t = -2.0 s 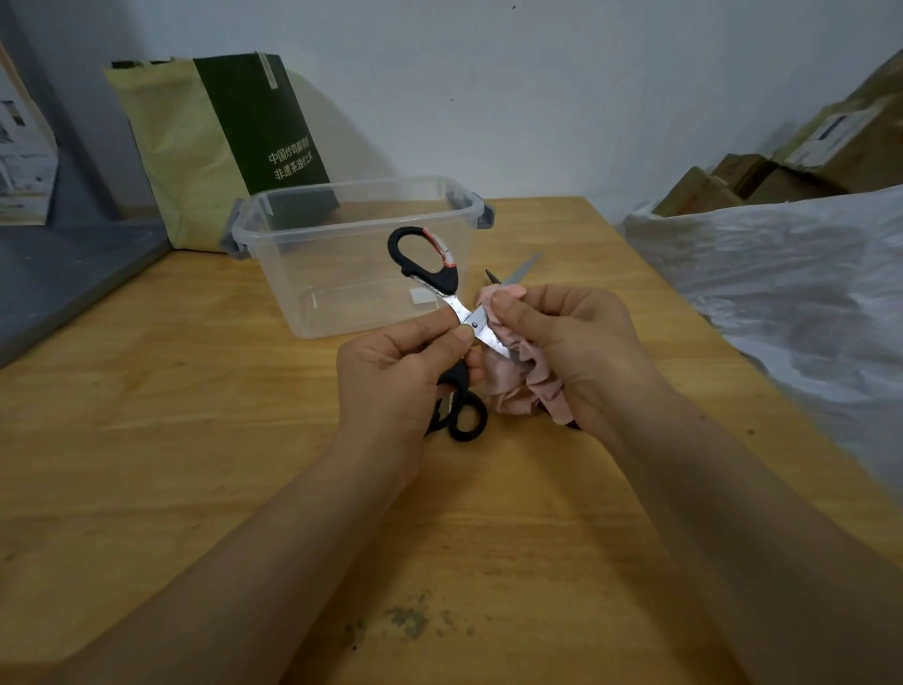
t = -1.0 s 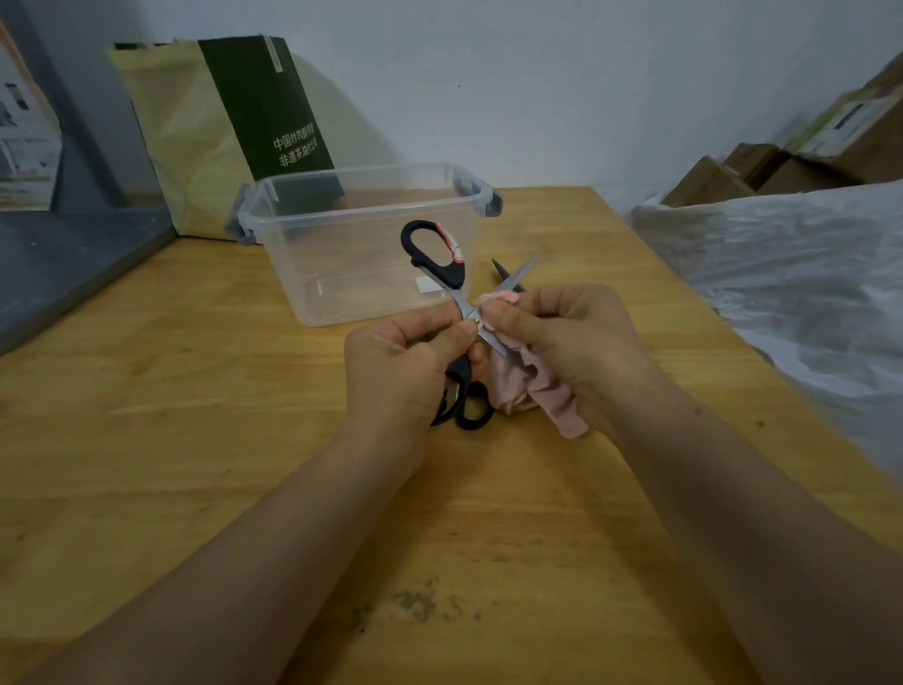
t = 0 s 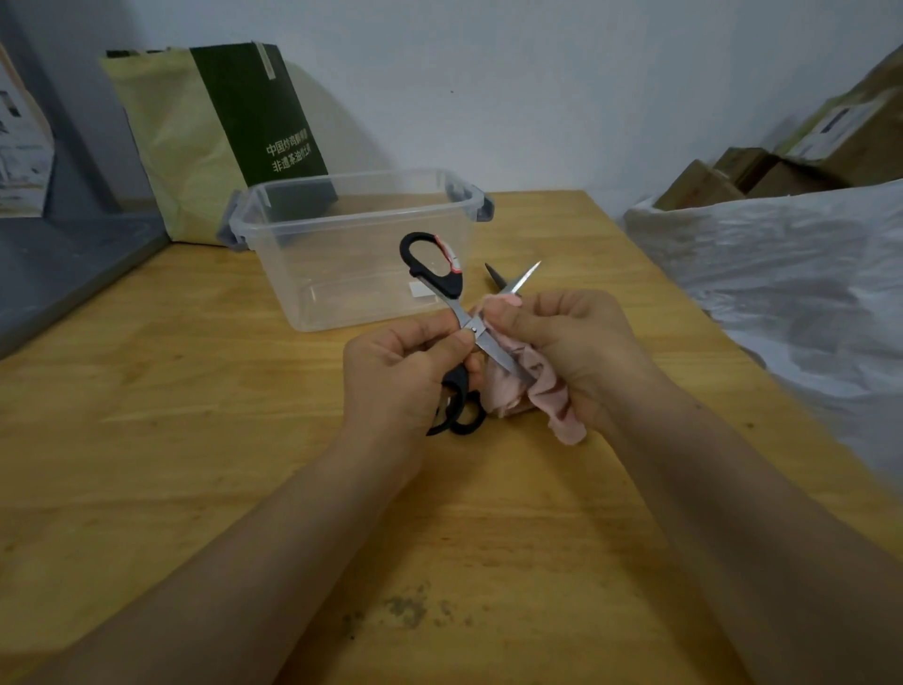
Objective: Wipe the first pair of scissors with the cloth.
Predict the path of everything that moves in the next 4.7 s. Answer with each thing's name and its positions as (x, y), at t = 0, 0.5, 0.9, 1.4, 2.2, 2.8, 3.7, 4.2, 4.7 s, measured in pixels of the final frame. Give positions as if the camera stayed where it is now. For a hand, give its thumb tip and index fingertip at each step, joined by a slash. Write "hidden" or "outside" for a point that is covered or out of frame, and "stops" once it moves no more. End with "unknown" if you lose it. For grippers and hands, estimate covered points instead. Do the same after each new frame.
scissors with black and red handles: (473, 326) (477, 333) (476, 333) (478, 338) (441, 319) (454, 311) (468, 318) (459, 318) (454, 327)
pink cloth: (526, 371) (530, 363) (532, 363) (539, 363) (551, 361) (498, 374) (508, 388) (511, 369) (505, 395)
left hand: (472, 333)/(489, 332) (474, 334)/(485, 327) (473, 337)/(482, 329) (474, 341)/(483, 333) (437, 324)/(440, 313) (456, 321)/(461, 302) (465, 331)/(478, 306) (452, 328)/(461, 306) (456, 338)/(477, 313)
right hand: (481, 310)/(483, 327) (506, 284)/(498, 310) (503, 286)/(491, 310) (528, 268)/(515, 304) (527, 316)/(534, 317) (478, 315)/(468, 314) (463, 313)/(487, 308) (501, 310)/(530, 298) (459, 342)/(451, 332)

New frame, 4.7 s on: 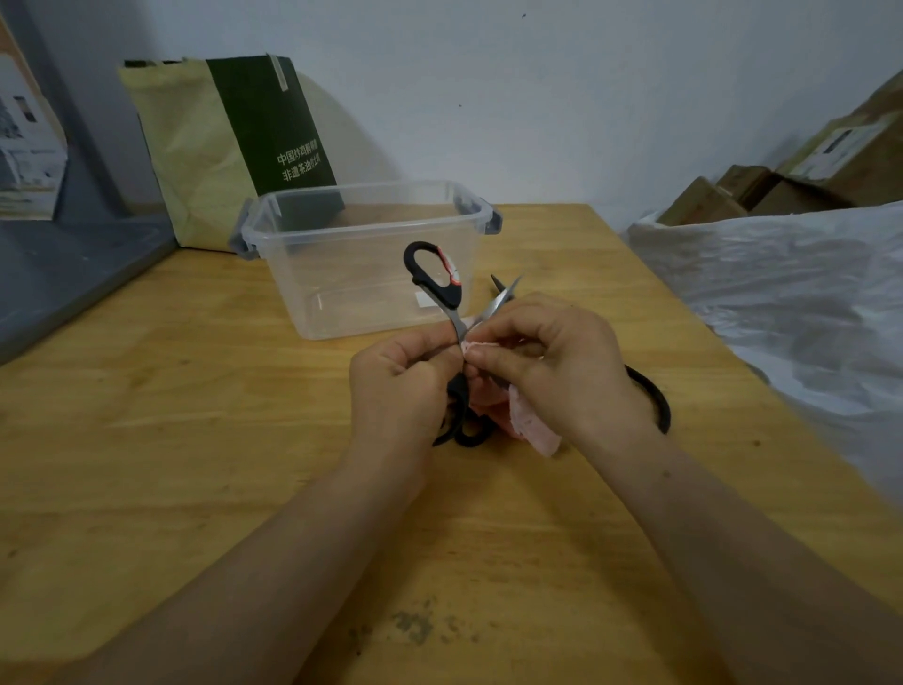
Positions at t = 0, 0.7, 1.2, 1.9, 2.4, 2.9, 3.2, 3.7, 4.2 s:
scissors with black and red handles: (464, 339) (460, 337) (462, 332) (456, 341) (460, 340) (459, 336) (484, 332) (468, 328) (473, 331)
pink cloth: (514, 408) (500, 412) (490, 411) (502, 411) (509, 410) (509, 411) (522, 402) (511, 405) (516, 400)
right hand: (469, 354)/(461, 344) (460, 336)/(467, 342) (466, 323)/(472, 321) (456, 344)/(453, 344) (463, 344)/(458, 340) (465, 339)/(461, 340) (507, 316)/(504, 321) (469, 324)/(470, 314) (477, 323)/(483, 325)

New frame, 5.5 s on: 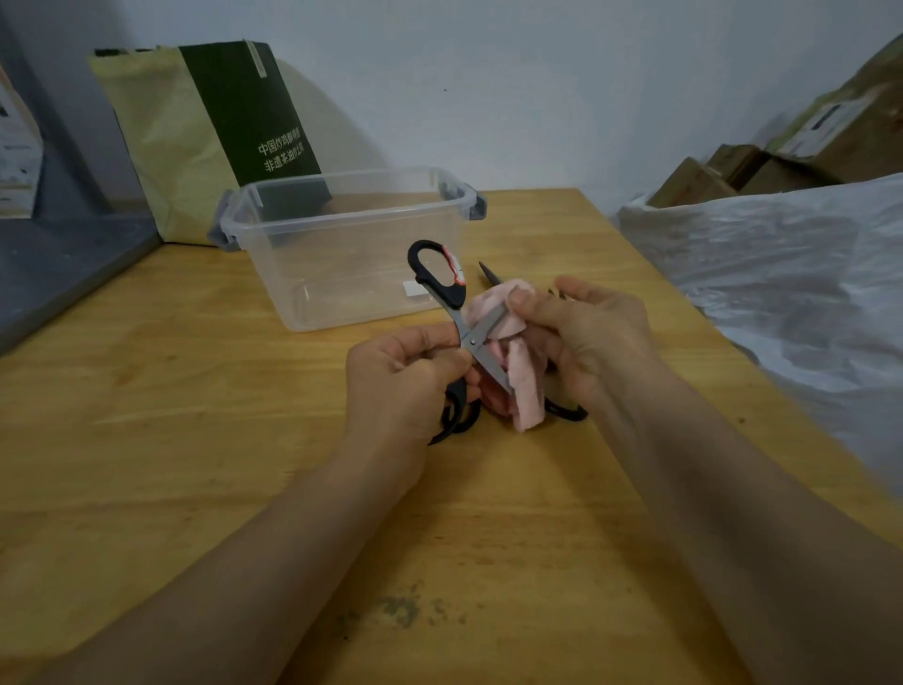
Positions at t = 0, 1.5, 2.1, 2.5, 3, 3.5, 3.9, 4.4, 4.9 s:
scissors with black and red handles: (470, 340) (466, 315) (459, 311) (471, 314) (461, 320) (461, 322) (452, 318) (438, 309) (417, 299)
pink cloth: (514, 354) (500, 380) (497, 374) (507, 384) (503, 389) (503, 390) (497, 393) (489, 390) (480, 388)
left hand: (465, 354)/(476, 333) (463, 354)/(480, 306) (454, 347)/(455, 302) (470, 356)/(462, 300) (466, 335)/(468, 320) (462, 339)/(461, 325) (454, 333)/(457, 323) (440, 323)/(444, 316) (418, 314)/(430, 313)
right hand: (505, 303)/(542, 288) (441, 332)/(490, 295) (479, 308)/(463, 315) (472, 332)/(476, 325) (465, 323)/(466, 336) (467, 328)/(467, 339) (457, 323)/(456, 338) (453, 324)/(449, 336) (452, 322)/(449, 341)

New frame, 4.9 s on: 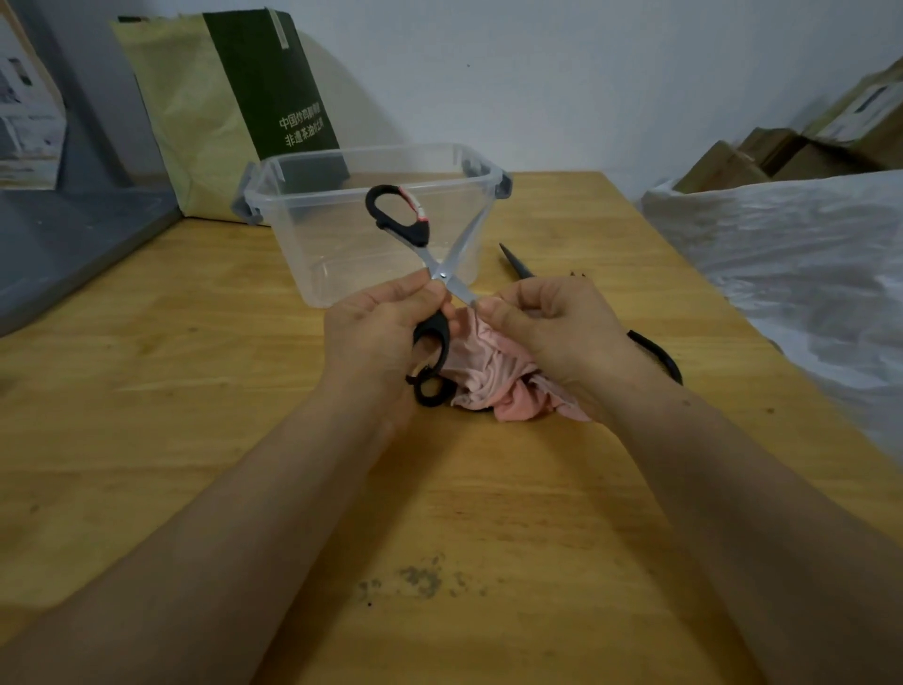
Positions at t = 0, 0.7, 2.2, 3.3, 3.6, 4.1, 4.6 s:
scissors with black and red handles: (442, 275) (430, 269) (429, 286) (461, 309) (466, 315) (454, 314) (455, 328)
pink cloth: (502, 369) (504, 368) (561, 341) (520, 379) (524, 382) (525, 386) (517, 399)
left hand: (443, 291)/(454, 291) (431, 281)/(429, 273) (419, 261)/(437, 278) (464, 289)/(477, 310) (467, 285)/(482, 315) (453, 286)/(469, 305) (462, 294)/(468, 313)
right hand: (476, 300)/(472, 320) (482, 311)/(483, 321) (591, 249)/(564, 277) (459, 315)/(466, 298) (468, 294)/(475, 286) (468, 304)/(468, 294) (460, 321)/(454, 319)

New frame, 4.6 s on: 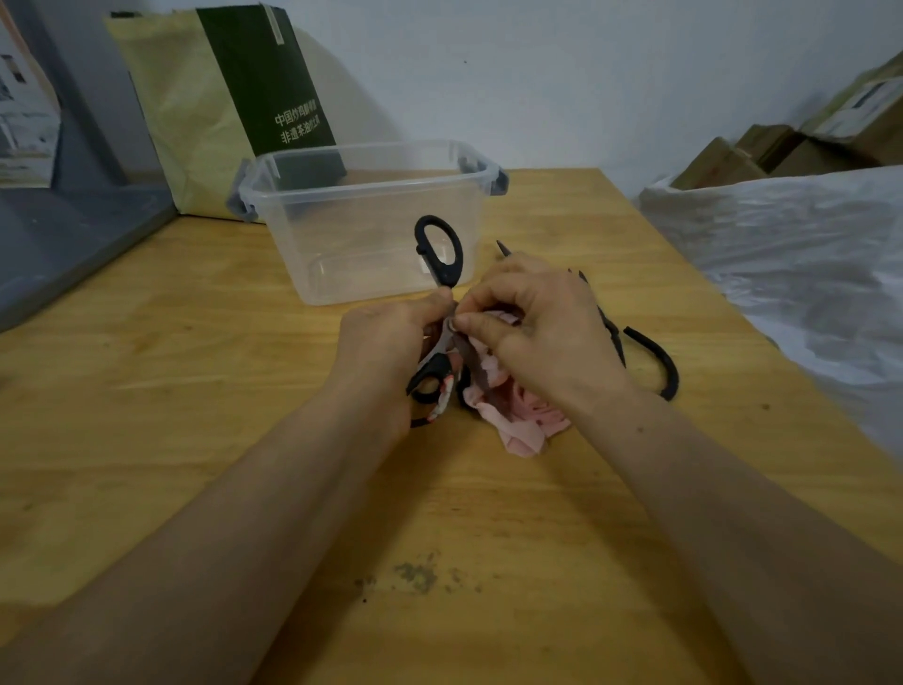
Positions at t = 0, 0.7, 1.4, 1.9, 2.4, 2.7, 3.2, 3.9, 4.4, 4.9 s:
scissors with black and red handles: (451, 325) (435, 324) (438, 325) (435, 289) (459, 294) (466, 295) (472, 292) (461, 291) (450, 286) (444, 285)
pink cloth: (514, 395) (501, 407) (504, 408) (510, 396) (539, 338) (541, 333) (532, 346) (519, 358) stops
left hand: (459, 290)/(465, 309) (451, 282)/(459, 305) (451, 282)/(461, 306) (433, 293)/(441, 294) (453, 297)/(464, 295) (460, 294)/(473, 295) (464, 281)/(477, 287) (457, 282)/(464, 277) (441, 280)/(453, 285) (435, 278)/(442, 276)
right hand: (456, 318)/(450, 315) (433, 338)/(429, 330) (436, 328)/(433, 324) (470, 326)/(469, 330) (560, 235)/(573, 231) (518, 270)/(529, 248) (500, 271)/(490, 289) (479, 312)/(481, 301) (483, 312)/(489, 306) (488, 314)/(493, 319)

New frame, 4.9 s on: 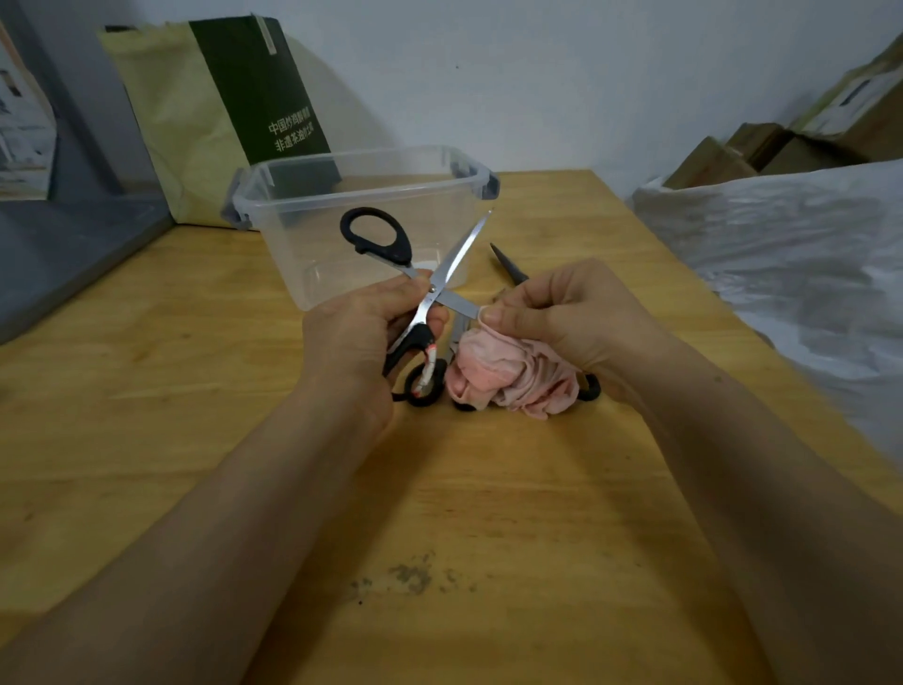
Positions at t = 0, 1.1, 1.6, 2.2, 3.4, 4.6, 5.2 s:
scissors with black and red handles: (435, 290) (461, 293) (473, 296) (480, 295) (474, 307) (479, 314) (481, 315)
pink cloth: (509, 367) (505, 357) (509, 353) (506, 358) (501, 363) (508, 350) (515, 337)
left hand: (426, 283)/(433, 281) (450, 287)/(464, 281) (460, 290)/(474, 284) (469, 291)/(483, 285) (468, 301)/(485, 304) (482, 313)/(490, 319) (484, 314)/(494, 321)
right hand: (479, 317)/(484, 322) (489, 286)/(478, 292) (498, 285)/(492, 289) (502, 305)/(496, 301) (475, 301)/(476, 316) (498, 285)/(495, 299) (518, 268)/(511, 287)

